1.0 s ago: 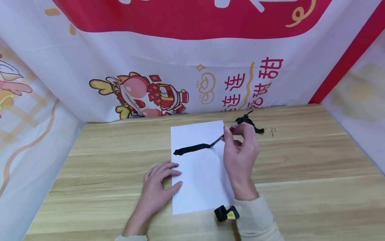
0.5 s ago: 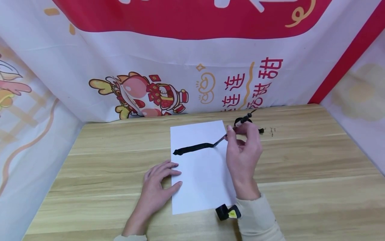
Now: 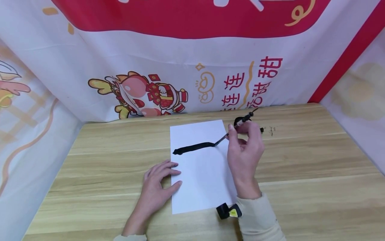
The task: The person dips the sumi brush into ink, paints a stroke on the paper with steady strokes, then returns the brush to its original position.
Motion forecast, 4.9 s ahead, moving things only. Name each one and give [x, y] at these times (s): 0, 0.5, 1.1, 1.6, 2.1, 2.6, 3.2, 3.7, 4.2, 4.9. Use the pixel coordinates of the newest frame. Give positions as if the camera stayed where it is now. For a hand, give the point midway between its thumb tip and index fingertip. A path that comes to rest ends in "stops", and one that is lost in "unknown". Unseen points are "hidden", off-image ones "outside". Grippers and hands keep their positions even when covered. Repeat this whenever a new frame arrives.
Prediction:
sumi calligraphy brush: [233, 129] [235, 130] [238, 129] [240, 128] [241, 128] [243, 129] [244, 129] [245, 129] [249, 128] [260, 121]
right hand: [231, 125] [233, 124] [236, 123] [238, 123] [239, 123] [240, 123] [243, 122] [242, 122] [248, 121] [260, 116]

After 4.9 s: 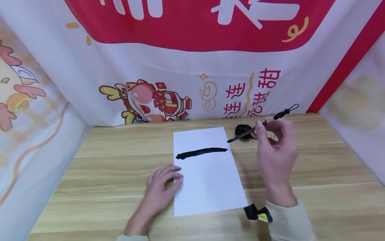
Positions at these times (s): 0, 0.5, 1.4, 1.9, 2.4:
sumi calligraphy brush: [259, 127] [275, 119] [259, 158] [261, 162] [257, 167]
left hand: [180, 179] [165, 160] [160, 162] stops
right hand: [259, 122] [272, 115] [255, 165] [256, 172] [252, 178]

